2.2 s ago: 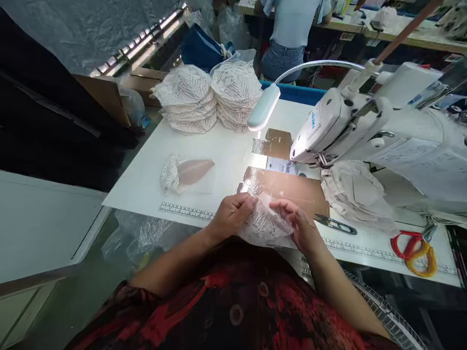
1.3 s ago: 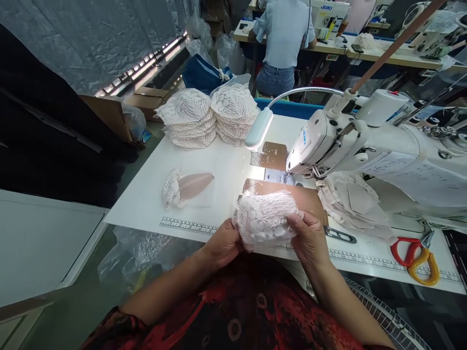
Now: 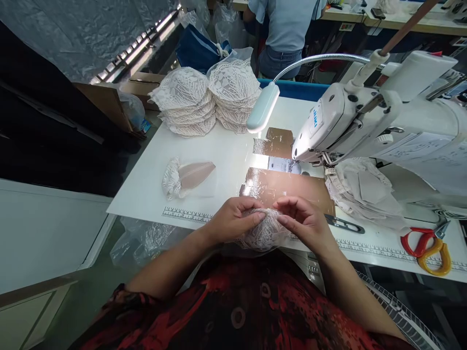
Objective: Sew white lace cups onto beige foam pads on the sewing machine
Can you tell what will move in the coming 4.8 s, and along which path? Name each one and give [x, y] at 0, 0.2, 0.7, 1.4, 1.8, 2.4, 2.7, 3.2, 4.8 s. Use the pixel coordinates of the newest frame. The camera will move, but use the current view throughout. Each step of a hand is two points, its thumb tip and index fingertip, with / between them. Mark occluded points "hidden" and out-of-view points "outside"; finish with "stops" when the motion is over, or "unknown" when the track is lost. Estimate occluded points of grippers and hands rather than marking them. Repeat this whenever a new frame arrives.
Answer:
white lace cup with beige foam pad: [266, 229] [266, 232] [274, 229] [268, 174] [275, 181] [273, 167] [273, 165] [272, 157] [215, 168]
left hand: [266, 216]/[268, 218] [273, 217]/[272, 222] [284, 208]/[275, 213] [296, 192]/[292, 198] [289, 181]/[290, 179] [287, 172]/[291, 168] [285, 172]/[291, 167] [282, 172]/[287, 161] [247, 203]/[248, 172]
right hand: [274, 218]/[273, 210] [274, 214]/[276, 219] [284, 208]/[284, 214] [301, 186]/[290, 189] [298, 188]/[287, 186] [296, 183]/[286, 173] stops

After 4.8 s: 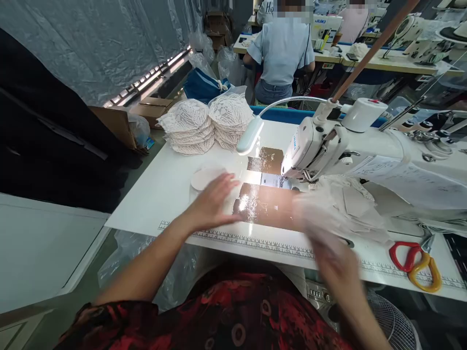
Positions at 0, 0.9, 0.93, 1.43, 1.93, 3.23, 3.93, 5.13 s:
white lace cup with beige foam pad: hidden [266, 240] [264, 237] [262, 222] [261, 215] [258, 217] [260, 216] [258, 239]
left hand: [241, 217]/[241, 188] [252, 237]/[259, 213] [253, 238]/[260, 219] [261, 234]/[260, 223] [258, 230]/[256, 212] [257, 234]/[254, 210] [258, 236]/[265, 215] [258, 237]/[261, 230]

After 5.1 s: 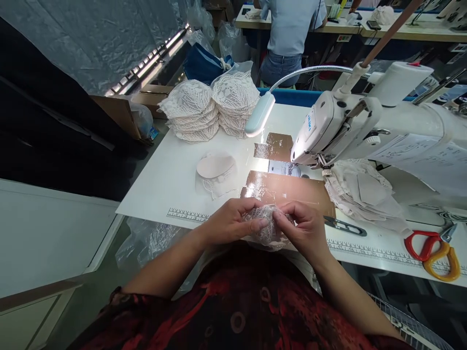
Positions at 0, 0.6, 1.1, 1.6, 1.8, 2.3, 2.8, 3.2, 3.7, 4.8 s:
white lace cup with beige foam pad: [266, 227] [272, 230] [276, 228] [260, 171] [268, 174] [272, 184] [273, 171] [271, 169] [272, 185] [270, 193]
left hand: [267, 225]/[270, 217] [276, 216]/[273, 218] [287, 209]/[279, 216] [268, 166]/[263, 175] [289, 186]/[283, 191] [288, 183]/[290, 181] [288, 177]/[290, 176] [286, 174]/[290, 170] [274, 196]/[287, 199] [279, 186]/[288, 173]
right hand: [275, 213]/[277, 219] [278, 213]/[276, 215] [285, 208]/[286, 214] [313, 194]/[306, 190] [304, 187]/[293, 187] [296, 190]/[286, 184] [298, 186]/[287, 180] stops

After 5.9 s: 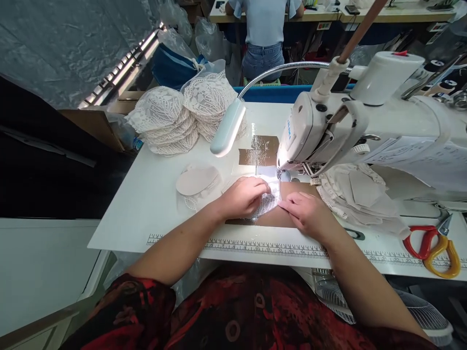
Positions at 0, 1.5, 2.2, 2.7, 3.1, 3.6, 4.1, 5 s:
white lace cup with beige foam pad: [254, 193] [255, 194] [256, 185] [254, 177] [250, 170] [251, 169] [258, 194] [259, 193]
left hand: [262, 197]/[270, 197] [270, 205]/[278, 197] [266, 194]/[277, 185] [268, 189]/[278, 187] [266, 182]/[278, 180] [266, 180]/[274, 174] [273, 189]/[275, 182] [271, 200]/[271, 195]
right hand: [288, 207]/[279, 207] [290, 205]/[283, 206] [288, 198]/[281, 197] [288, 195]/[278, 187] [289, 192]/[277, 183] [290, 193]/[278, 183] [287, 196]/[277, 194] [291, 196]/[280, 189]

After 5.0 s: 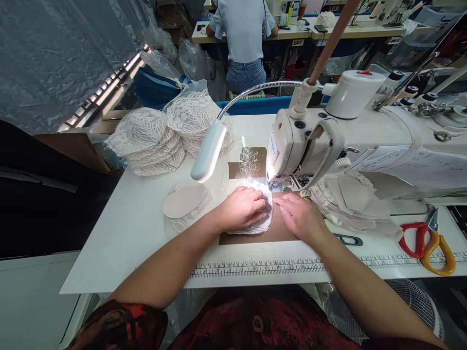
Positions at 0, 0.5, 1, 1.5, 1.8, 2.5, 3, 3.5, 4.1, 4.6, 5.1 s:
white lace cup with beige foam pad: [252, 207] [252, 213] [254, 204] [254, 197] [252, 196] [252, 194] [251, 189] stops
left hand: [266, 214]/[266, 208] [267, 212]/[272, 204] [267, 208]/[270, 199] [265, 210]/[267, 209] [267, 210]/[265, 208] [268, 203]/[273, 197] [265, 199]/[271, 192] [264, 203]/[268, 194] [261, 205]/[269, 201] [259, 204]/[267, 201] [259, 203]/[270, 198]

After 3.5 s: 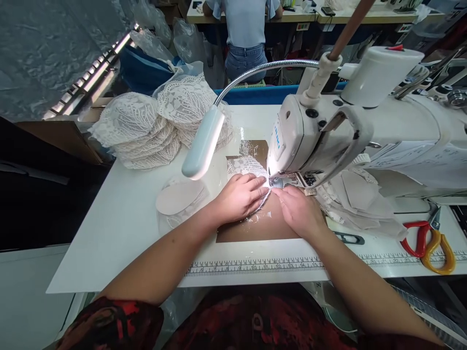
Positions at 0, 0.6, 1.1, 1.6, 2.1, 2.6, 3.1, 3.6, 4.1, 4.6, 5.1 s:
left hand: [264, 200]/[269, 190] [261, 203]/[269, 198] [258, 201]/[267, 198] [258, 200]/[270, 195] [265, 206]/[272, 199] [264, 203]/[270, 193] [265, 206]/[272, 200] [265, 202]/[270, 196] [264, 201]/[270, 192] [263, 206]/[270, 198] [263, 203]/[268, 197]
right hand: [284, 200]/[271, 189] [286, 201]/[272, 192] [282, 200]/[269, 190] [280, 206]/[267, 200] [284, 208]/[271, 202] [283, 200]/[272, 190] [284, 204]/[272, 199] [283, 204]/[270, 200] [282, 203]/[270, 198] [285, 200]/[273, 190] [283, 204]/[270, 198]

